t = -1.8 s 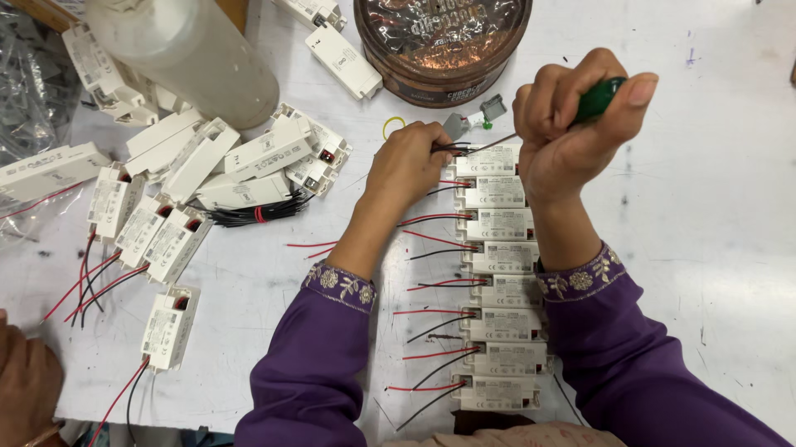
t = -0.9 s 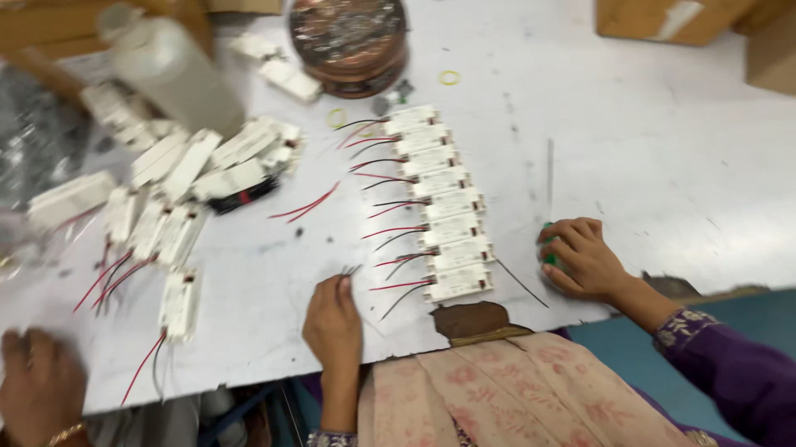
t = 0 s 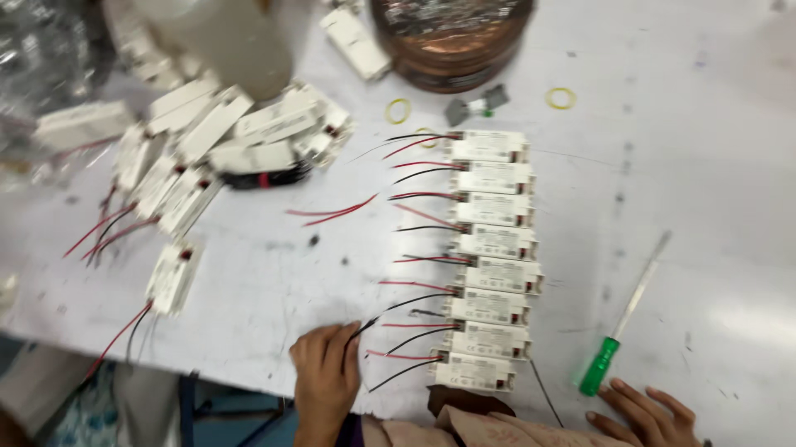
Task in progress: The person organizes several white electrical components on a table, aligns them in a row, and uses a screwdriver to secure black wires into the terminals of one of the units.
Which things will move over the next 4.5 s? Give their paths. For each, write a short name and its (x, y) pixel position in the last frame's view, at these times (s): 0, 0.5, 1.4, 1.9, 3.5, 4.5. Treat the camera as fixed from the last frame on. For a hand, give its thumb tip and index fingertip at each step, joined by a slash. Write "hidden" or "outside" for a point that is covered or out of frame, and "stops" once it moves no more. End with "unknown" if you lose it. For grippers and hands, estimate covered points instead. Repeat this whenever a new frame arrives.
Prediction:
few short black wires: (363, 328) (355, 327) (336, 349) (336, 356) stops
bunch of wired white modules: (490, 323) (490, 323) (490, 323) (490, 323) hidden (55, 285)
left hand: (356, 339)/(354, 322) (355, 343)/(347, 322) (326, 334)/(308, 327) (415, 362)/(464, 305) unknown
right hand: (604, 426)/(594, 411) (608, 440)/(601, 396) outside outside/(538, 445) (564, 392)/(559, 380) (521, 440)/(517, 424)

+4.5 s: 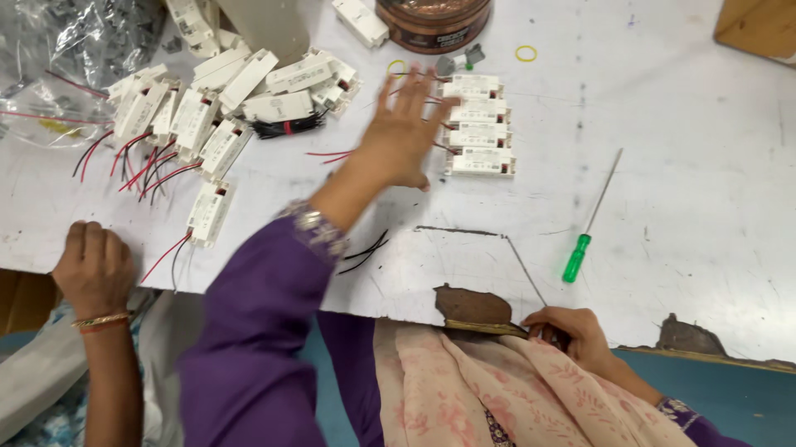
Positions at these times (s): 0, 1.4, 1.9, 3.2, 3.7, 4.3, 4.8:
bunch of wired white modules: (478, 124) (186, 104) (149, 97) (111, 89) stops
white driver module: hidden hidden hidden hidden hidden (384, 147) (485, 190)
white driver module: hidden hidden hidden hidden hidden (360, 139) (427, 212)
white driver module: hidden hidden hidden hidden hidden (337, 123) (414, 196)
left hand: (416, 177)/(432, 86) (151, 83)/(143, 86) (146, 132)/(133, 126) (219, 1)/outside (222, 4)/outside (365, 149)/(338, 120) (423, 209)/(396, 190)
right hand: (533, 337)/(528, 325) (547, 326)/(542, 315) (565, 307)/(565, 311) (507, 271)/(510, 272) (497, 266)/(504, 266) (471, 227)/(466, 223) (485, 216)/(484, 196)

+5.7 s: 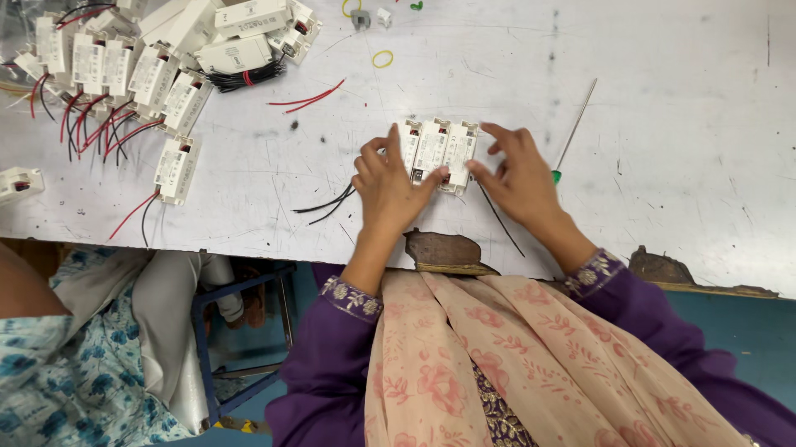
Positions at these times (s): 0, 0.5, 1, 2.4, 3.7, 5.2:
white driver module: (459, 156) (455, 185) (473, 170) stops
white driver module: (430, 151) (434, 140) (466, 139) stops
white driver module: (405, 149) (416, 121) (444, 116) stops
white driver module: (252, 16) (252, 16) (252, 16) (448, 54) (444, 91) (431, 94)
left hand: (438, 174)/(391, 131) (426, 168)/(413, 116) (362, 28)/outside (424, 54)/(425, 54) (468, 83)/(482, 67) outside
right hand: (466, 171)/(480, 135) (489, 183)/(475, 171) (503, 211)/(504, 199) (500, 225)/(502, 220) (498, 227)/(500, 221) (487, 218)/(491, 213)

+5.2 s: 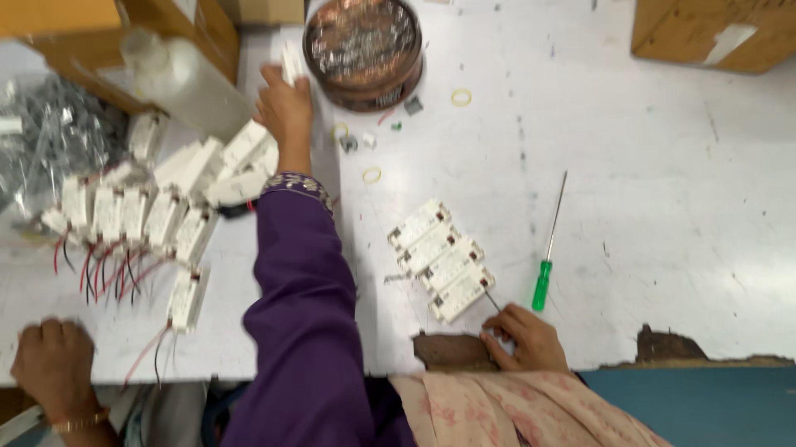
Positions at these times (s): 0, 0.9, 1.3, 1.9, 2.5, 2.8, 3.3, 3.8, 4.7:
white driver module: (461, 293) (451, 349) (452, 332) (452, 332) (452, 332) (452, 332) (452, 332) (452, 332) (449, 278)
white driver module: (450, 266) (445, 322) (443, 308) (443, 308) (443, 308) (443, 308) (443, 308) (443, 308) (440, 259)
white driver module: (429, 247) (429, 301) (423, 293) (423, 293) (423, 293) (423, 293) (423, 293) (423, 293) (405, 270)
white driver module: (418, 225) (417, 277) (411, 273) (411, 273) (411, 273) (411, 273) (411, 273) (411, 273) (408, 224)
white driver module: (292, 62) (397, 276) (397, 255) (397, 255) (397, 255) (397, 255) (397, 255) (397, 255) (392, 208)
white driver module: hidden hidden hidden hidden (439, 346) (468, 343) (449, 339) (449, 338) (465, 293)
white driver module: hidden hidden hidden hidden (411, 329) (413, 367) (423, 367) (502, 317) (484, 306)
left hand: (310, 86)/(282, 69) (447, 248)/(417, 211) (365, 205)/(342, 176) (310, 170)/(323, 134) (433, 340)/(392, 296) (410, 350)/(400, 326) (426, 365)/(393, 340) (452, 374)/(437, 343) (439, 301)/(440, 281)
right hand: (485, 334)/(488, 329) (469, 351)/(472, 320) (496, 351)/(495, 326) (524, 338)/(521, 324) (459, 377)/(471, 341) (495, 353)/(485, 323) (470, 332)/(478, 299) (504, 338)/(508, 307) (491, 344)/(515, 291)

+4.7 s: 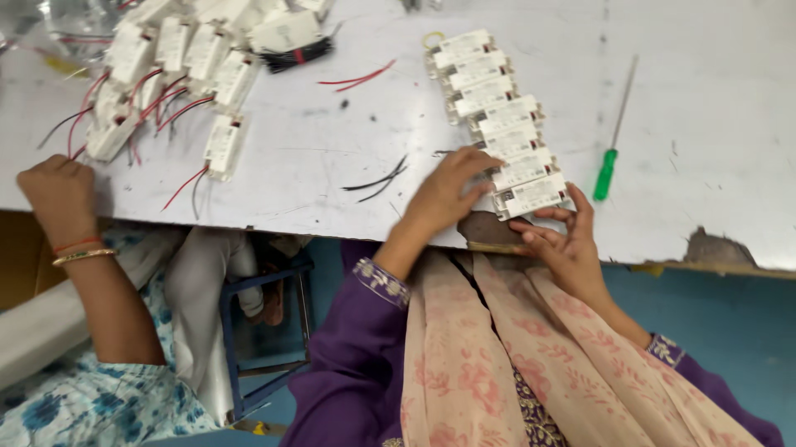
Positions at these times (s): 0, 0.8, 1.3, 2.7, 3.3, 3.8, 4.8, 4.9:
white driver module: (512, 143) (459, 82) stops
white driver module: (506, 118) (458, 57) stops
white driver module: (483, 96) (436, 37) stops
white driver module: (475, 72) (487, 59) stops
white driver module: (460, 50) (472, 35) stops
white driver module: (521, 169) (466, 108) stops
white driver module: (531, 196) (548, 195) (535, 187) (473, 131) stops
white driver module: hidden hidden outside (518, 191) (476, 170) (466, 159) stops
white driver module: hidden hidden outside (383, 199) (430, 213) (505, 204) (477, 182) (477, 179)
white driver module: hidden hidden outside (368, 204) (423, 223) (402, 214) (492, 225) (490, 225)
left hand: (484, 183)/(491, 160) (303, 58)/outside (274, 10)/outside (387, 205)/(391, 189) (449, 228)/(426, 203) (440, 222)/(406, 199) (500, 249)/(503, 205) (495, 246)/(483, 198)
right hand: (529, 237)/(567, 187) (556, 220)/(567, 202) (533, 218)/(541, 201) (514, 221)/(534, 183) (477, 220)/(478, 184) (496, 237)/(491, 206) (536, 168)/(538, 151) (545, 178)/(547, 163)

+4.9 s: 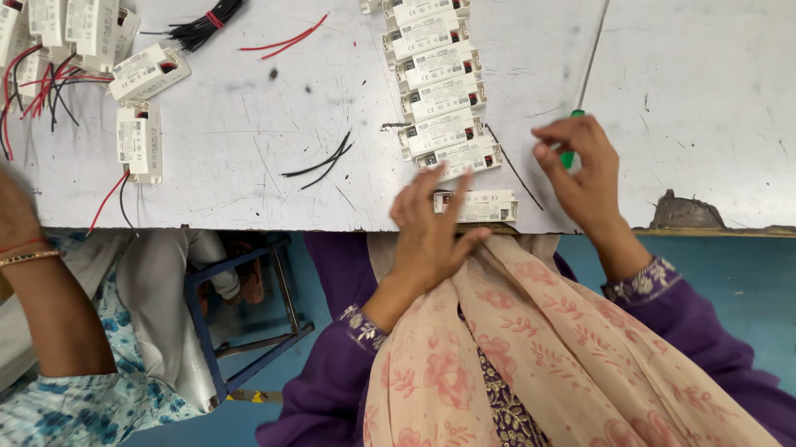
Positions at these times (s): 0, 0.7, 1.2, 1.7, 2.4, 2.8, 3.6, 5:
white driver module: (428, 38) (428, 38) (428, 38) (428, 38) (428, 38) (447, 12) (455, 23) (455, 23)
white driver module: (425, 10) (425, 10) (425, 10) (425, 10) (425, 10) outside outside outside
white driver module: (459, 23) (459, 23) (459, 23) (459, 23) (459, 23) outside outside outside
white driver module: (438, 68) (438, 68) (438, 68) (438, 68) (438, 68) (455, 47) (461, 58) (461, 58)
white driver module: (442, 132) (442, 132) (442, 132) (433, 150) (478, 65) (478, 65) (478, 65) (475, 112)
white driver module: (460, 159) (459, 175) (459, 175) (451, 178) (487, 97) (487, 97) (487, 97) (483, 145)
white driver module: (478, 206) (498, 225) (490, 197) (467, 203) (478, 181) (478, 181) (478, 181) (481, 193)
left hand: (484, 228)/(469, 177) (430, 226)/(418, 194) (419, 226)/(410, 197) (413, 179)/(391, 133) (360, 9)/outside outside outside (437, 159)/(415, 116)
right hand: (535, 150)/(536, 134) (484, 235)/(508, 206) (461, 236)/(441, 225) (529, 174)/(514, 120) outside outside outside (545, 157)/(532, 111)

